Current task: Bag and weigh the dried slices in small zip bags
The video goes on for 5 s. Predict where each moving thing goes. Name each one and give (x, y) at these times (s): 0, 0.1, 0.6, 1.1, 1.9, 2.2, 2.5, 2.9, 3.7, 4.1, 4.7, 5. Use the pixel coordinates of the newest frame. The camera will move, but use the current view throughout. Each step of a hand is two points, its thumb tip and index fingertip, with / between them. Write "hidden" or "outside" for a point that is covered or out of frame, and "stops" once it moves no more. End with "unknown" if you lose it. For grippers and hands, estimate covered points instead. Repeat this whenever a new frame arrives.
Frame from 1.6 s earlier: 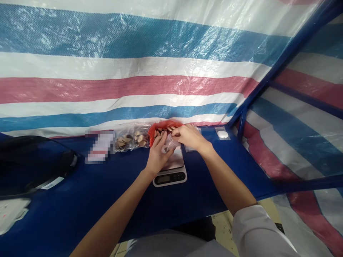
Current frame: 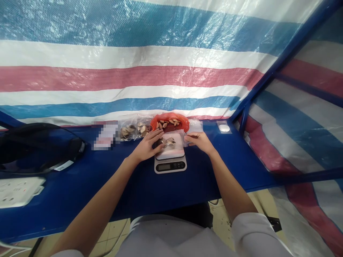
left hand: (163, 145)/(165, 133) (158, 143)/(159, 132) (150, 151)/(151, 142) (151, 153)/(152, 143) (151, 152)/(152, 143) (154, 146)/(156, 138) (161, 145)/(163, 138) (161, 145)/(164, 138) (172, 129)/(171, 130) (169, 131)/(167, 132) (164, 127)/(163, 131) (161, 129)/(161, 130)
right hand: (185, 137)/(184, 138) (188, 136)/(187, 137) (189, 148)/(187, 140) (189, 148)/(187, 140) (190, 148)/(188, 140) (189, 140)/(187, 134) (184, 137)/(184, 133) (183, 140)/(183, 136) (180, 129)/(177, 126) (181, 126)/(179, 125) (177, 128)/(175, 131) (177, 129)/(177, 132)

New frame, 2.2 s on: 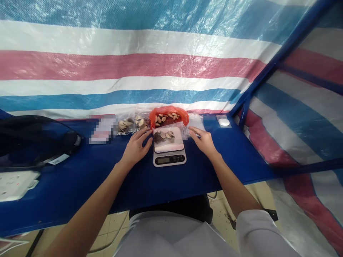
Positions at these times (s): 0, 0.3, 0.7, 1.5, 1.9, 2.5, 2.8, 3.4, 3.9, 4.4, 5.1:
left hand: (152, 139)/(154, 131) (159, 138)/(162, 131) (160, 138)/(162, 131) (171, 121)/(170, 122) (168, 122)/(166, 125) (162, 119)/(161, 123) (160, 121)/(159, 123) (160, 123)/(160, 127) (162, 124)/(160, 128) (163, 125)/(162, 129) (164, 126)/(163, 128)
right hand: (189, 133)/(186, 128) (183, 130)/(183, 126) (182, 133)/(182, 129) (179, 121)/(176, 118) (180, 118)/(178, 117) (176, 120)/(174, 124) (176, 121)/(176, 125) (178, 122)/(177, 126) (177, 121)/(176, 126) (175, 122)/(174, 125) (173, 124)/(173, 126)

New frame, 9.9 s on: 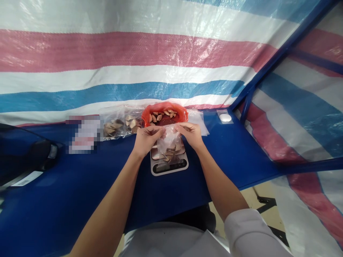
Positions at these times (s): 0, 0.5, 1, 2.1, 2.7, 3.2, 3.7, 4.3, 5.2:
small clear zip bag with dried slices: (169, 146) (171, 146) (173, 145) (168, 142) (144, 126) (125, 116) (126, 119) (126, 122) (128, 122)
left hand: (166, 130)/(166, 132) (165, 130)/(164, 131) (164, 129)/(164, 131) (158, 126)/(159, 128) (125, 119)/(128, 118) (113, 127)/(116, 122) (113, 126)/(117, 120) (115, 127)/(119, 119) (138, 140)/(140, 132)
right hand: (174, 127)/(173, 129) (173, 127)/(172, 130) (173, 126)/(172, 130) (175, 124)/(172, 127) (146, 121)/(147, 121) (126, 109)/(125, 110) unknown

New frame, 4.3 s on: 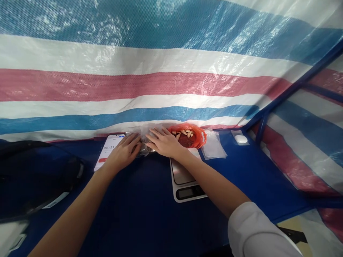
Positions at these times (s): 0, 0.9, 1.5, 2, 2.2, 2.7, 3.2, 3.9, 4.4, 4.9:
small clear zip bag with dried slices: (151, 141) (148, 135) stops
empty small clear zip bag: (213, 144) (213, 144) (213, 144) (213, 144) (213, 144) (213, 144) (213, 144) (219, 149) (207, 164) (197, 152)
left hand: (141, 145)/(143, 137) (165, 161)/(166, 152) (167, 171)/(165, 158) (167, 170)/(166, 158) (167, 170)/(166, 158) (167, 168)/(165, 156) (167, 168)/(164, 156) (174, 161)/(173, 155) (196, 151)/(195, 145) (195, 152)/(194, 145)
right hand: (147, 145)/(146, 136) (199, 154)/(194, 149) (210, 162)/(206, 153) (210, 163)/(206, 154) (210, 162)/(206, 154) (207, 153)/(204, 146) (211, 151)/(208, 148) (227, 153)/(221, 151) (213, 153)/(205, 150) (208, 140)/(201, 142)

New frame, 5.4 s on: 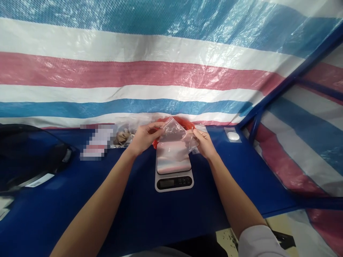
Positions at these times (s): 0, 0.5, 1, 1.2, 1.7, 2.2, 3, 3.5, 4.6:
empty small clear zip bag: (173, 139) (165, 152) (163, 147) (161, 149) (162, 147) (168, 142) (166, 145) (166, 149) (161, 146)
left hand: (167, 131)/(167, 127) (164, 135)/(164, 132) (165, 130)/(162, 140) (165, 129)/(163, 140) (168, 133)/(165, 140) (166, 134)/(161, 134) (172, 144)/(164, 127) (174, 146)/(167, 128) (172, 145)/(166, 130)
right hand: (192, 129)/(184, 133) (168, 133)/(167, 131) (168, 132)/(166, 133) (166, 138)/(164, 137) (166, 137)/(165, 139) (173, 132)/(173, 135) (173, 134)/(173, 137) (165, 140)/(168, 145) (166, 138)/(169, 141)

